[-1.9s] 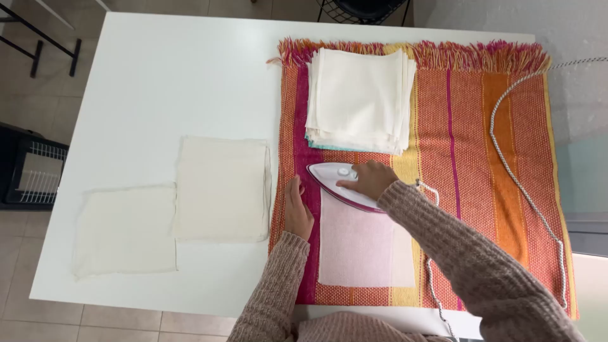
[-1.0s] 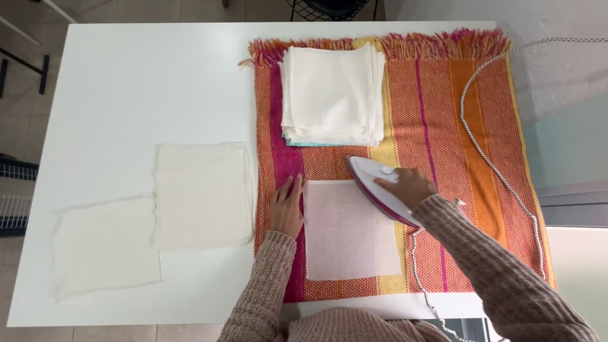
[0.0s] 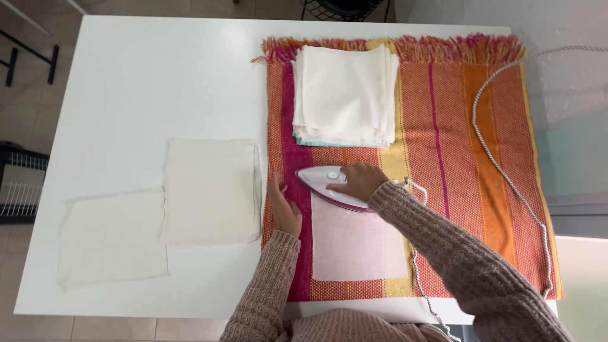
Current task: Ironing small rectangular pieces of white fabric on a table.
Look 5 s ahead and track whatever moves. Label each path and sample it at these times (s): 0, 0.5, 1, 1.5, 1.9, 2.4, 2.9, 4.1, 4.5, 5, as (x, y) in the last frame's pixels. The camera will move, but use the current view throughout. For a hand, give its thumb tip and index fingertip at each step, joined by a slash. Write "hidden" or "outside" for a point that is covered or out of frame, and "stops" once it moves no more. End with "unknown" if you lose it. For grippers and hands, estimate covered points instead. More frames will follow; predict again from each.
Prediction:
white and magenta iron: (342, 187) (337, 185) (344, 185) (397, 192) (406, 193) (340, 190) (336, 187) (449, 207) (472, 228) (472, 228)
white fabric square: (359, 236) (359, 236) (359, 236) (359, 236) (359, 236) (359, 236) (359, 236) (359, 236) (359, 236) (362, 248)
left hand: (288, 201)/(274, 172) (289, 202)/(277, 172) (297, 202)/(298, 170) (309, 195)/(309, 173) (308, 194)/(310, 174) (296, 193)/(289, 173) (298, 194)/(290, 173) (319, 199)/(314, 176) (312, 261)/(298, 237) (324, 285)/(312, 264)
right hand: (328, 189)/(343, 177) (323, 185)/(340, 174) (331, 181)/(351, 172) (386, 185)/(403, 180) (394, 184)/(410, 187) (323, 183)/(346, 179) (320, 179)/(340, 176) (445, 195)/(462, 203) (398, 271)/(400, 261) (409, 293)/(407, 291)

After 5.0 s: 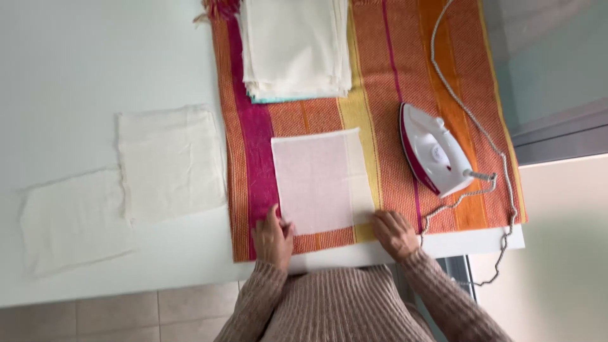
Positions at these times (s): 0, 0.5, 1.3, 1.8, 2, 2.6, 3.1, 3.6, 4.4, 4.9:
white and magenta iron: (434, 152) (434, 152) (434, 152) (434, 152) (430, 153) (416, 222) (411, 226) (400, 227) (411, 230) (398, 230)
left hand: (291, 224)/(275, 205) (284, 225)/(274, 209) (357, 222)/(358, 221) (358, 221)/(364, 220) (357, 221)/(364, 222) (356, 225)/(364, 224) (344, 225)/(344, 221) (324, 231)/(322, 225) (342, 225)/(338, 223) (310, 229)/(309, 227)
right hand: (373, 219)/(370, 219) (376, 225)/(375, 226) (371, 220)/(374, 218) (372, 219)/(377, 217) (425, 143)/(433, 140) (412, 226)/(425, 222) (404, 240)/(413, 223) (392, 245)/(401, 227) (405, 244)/(415, 228) (390, 243)/(401, 227)

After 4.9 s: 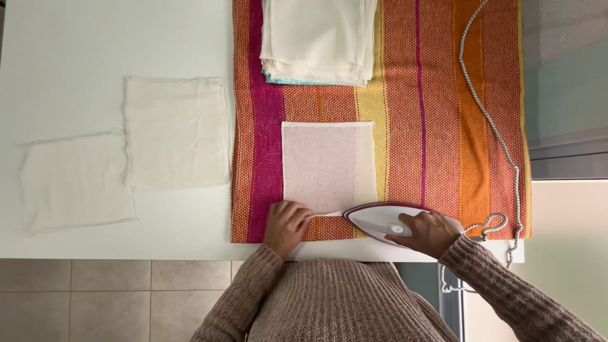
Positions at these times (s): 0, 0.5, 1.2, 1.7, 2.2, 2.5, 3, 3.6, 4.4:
white and magenta iron: (399, 224) (393, 224) (354, 223) (323, 216) (314, 215) (330, 219) (368, 219) (345, 200) (364, 169)
white fabric square: (329, 168) (326, 168) (322, 167) (316, 163) stops
left hand: (312, 214)/(311, 212) (285, 214)/(279, 214) (281, 214)/(272, 212) (253, 205)/(252, 201) (240, 200)/(241, 190) (265, 222)/(268, 212) (283, 235)/(286, 213) (278, 221)/(282, 200) (297, 145)/(290, 121)
right hand: (392, 237)/(405, 221) (387, 237)/(400, 225) (343, 237)/(356, 222) (311, 229)/(325, 213) (299, 222)/(315, 207) (319, 232)/(335, 214) (365, 220)/(380, 222) (343, 196)/(346, 197) (367, 158)/(378, 169)

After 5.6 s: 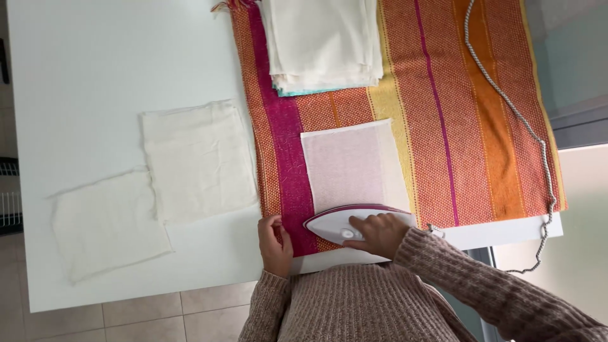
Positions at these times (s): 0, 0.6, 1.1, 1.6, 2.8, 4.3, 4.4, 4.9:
white and magenta iron: (357, 227) (345, 230) (343, 230) (340, 228) (484, 192) stops
white fabric square: (354, 172) (354, 172) (354, 172) (354, 172) (343, 175) (332, 25) (322, 18) (322, 18)
left hand: (280, 226)/(279, 214) (272, 234)/(273, 218) (271, 234)/(271, 217) (271, 235)/(271, 217) (317, 224)/(306, 224) outside outside (177, 188)/(174, 183)
right hand: (346, 245)/(353, 224) (336, 247)/(346, 230) (334, 247)/(345, 229) (329, 243)/(340, 222) (360, 145)/(365, 133) outside outside (216, 167)/(211, 165)

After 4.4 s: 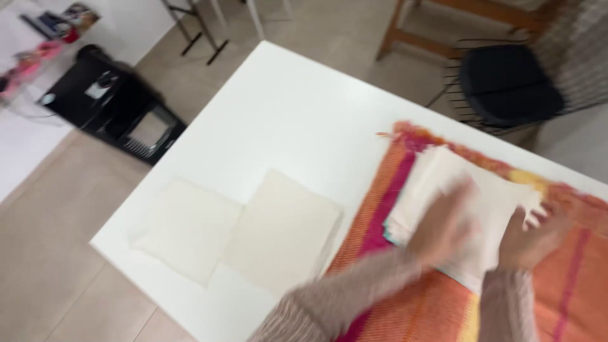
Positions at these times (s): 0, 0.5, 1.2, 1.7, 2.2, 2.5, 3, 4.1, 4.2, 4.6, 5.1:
white fabric square: (282, 233) (282, 233) (281, 209) (288, 234) (410, 304) (452, 339) (419, 339) outside outside outside outside
left hand: (472, 227)/(468, 188) (259, 277)/(260, 272) (260, 282)/(264, 272) (238, 275)/(240, 270) (354, 303)/(369, 296) outside outside (393, 307)/(391, 289) (391, 307)/(390, 291) (391, 300)/(389, 295) (391, 296)/(387, 292)
right hand: (521, 211)/(574, 197) (299, 282)/(297, 278) (275, 281)/(275, 277) (301, 290)/(302, 283) outside outside outside (462, 341)/(490, 331) (455, 333)/(480, 322) outside/(476, 338) outside

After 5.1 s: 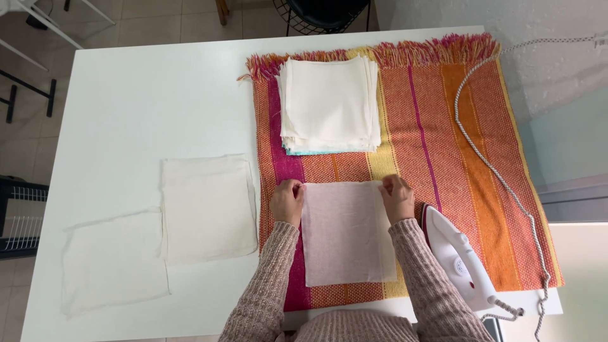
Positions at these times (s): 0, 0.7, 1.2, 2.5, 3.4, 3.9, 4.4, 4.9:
white and magenta iron: (458, 258) (434, 238) (337, 213) (334, 221) (369, 195) (385, 251) (365, 189) (381, 264)
left hand: (304, 188)/(299, 187) (288, 247)/(286, 229) (268, 248)/(265, 234) (248, 244)/(257, 233) (305, 213)/(299, 192) (306, 211)/(300, 190) (304, 212)/(298, 191) (300, 212)/(298, 190)
right hand: (380, 187)/(384, 183) (435, 237)/(447, 226) (328, 214)/(345, 202) (323, 230)/(340, 216) (360, 201)/(375, 194) (374, 259)/(386, 242) (354, 193)/(368, 178) (371, 287)/(379, 265)

